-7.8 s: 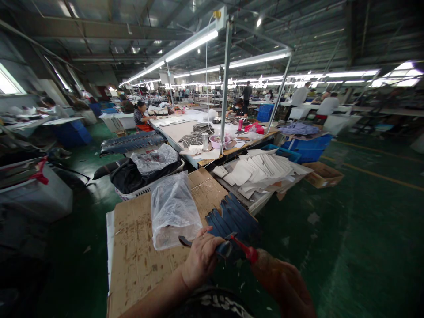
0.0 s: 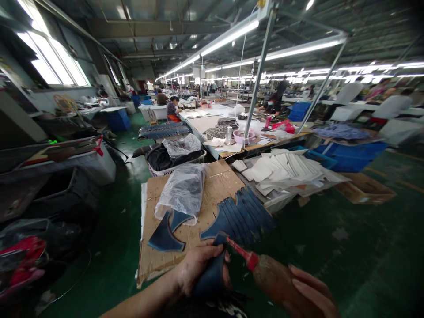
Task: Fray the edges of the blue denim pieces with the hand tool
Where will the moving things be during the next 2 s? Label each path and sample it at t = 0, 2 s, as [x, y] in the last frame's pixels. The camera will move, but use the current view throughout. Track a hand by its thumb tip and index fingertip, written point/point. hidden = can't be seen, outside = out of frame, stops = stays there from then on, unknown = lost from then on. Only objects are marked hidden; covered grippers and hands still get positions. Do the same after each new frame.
curved blue denim piece: [212, 272] [185, 225]
left hand: [223, 246]/[227, 257] [198, 212]/[201, 222]

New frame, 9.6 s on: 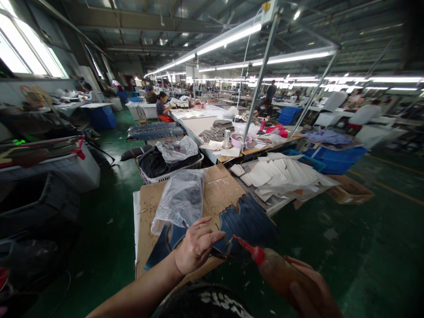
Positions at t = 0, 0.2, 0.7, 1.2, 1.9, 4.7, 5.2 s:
amber squeeze bottle with red nozzle: [277, 271] [275, 272] hidden hidden [271, 261] hidden hidden
curved blue denim piece: [222, 244] [223, 245] [222, 245] [220, 250] [222, 242] hidden [250, 253]
left hand: [215, 244]/[227, 235] [215, 243]/[228, 236] [215, 244]/[229, 236] [215, 242]/[226, 235] [215, 235]/[224, 228] [245, 246]/[250, 249] [230, 235]/[236, 247]

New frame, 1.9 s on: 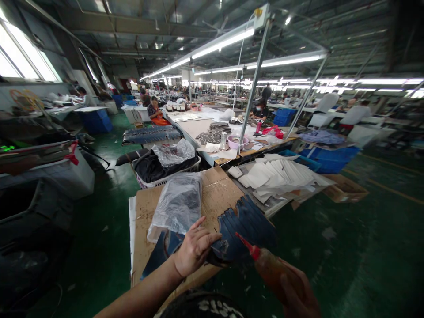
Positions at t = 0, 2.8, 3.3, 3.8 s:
amber squeeze bottle with red nozzle: [272, 269] hidden hidden [228, 285]
curved blue denim piece: [220, 251] hidden [250, 260] [215, 253]
left hand: [213, 244]/[222, 236] [245, 256]/[249, 258] [229, 241]/[236, 253] [217, 235]/[215, 236]

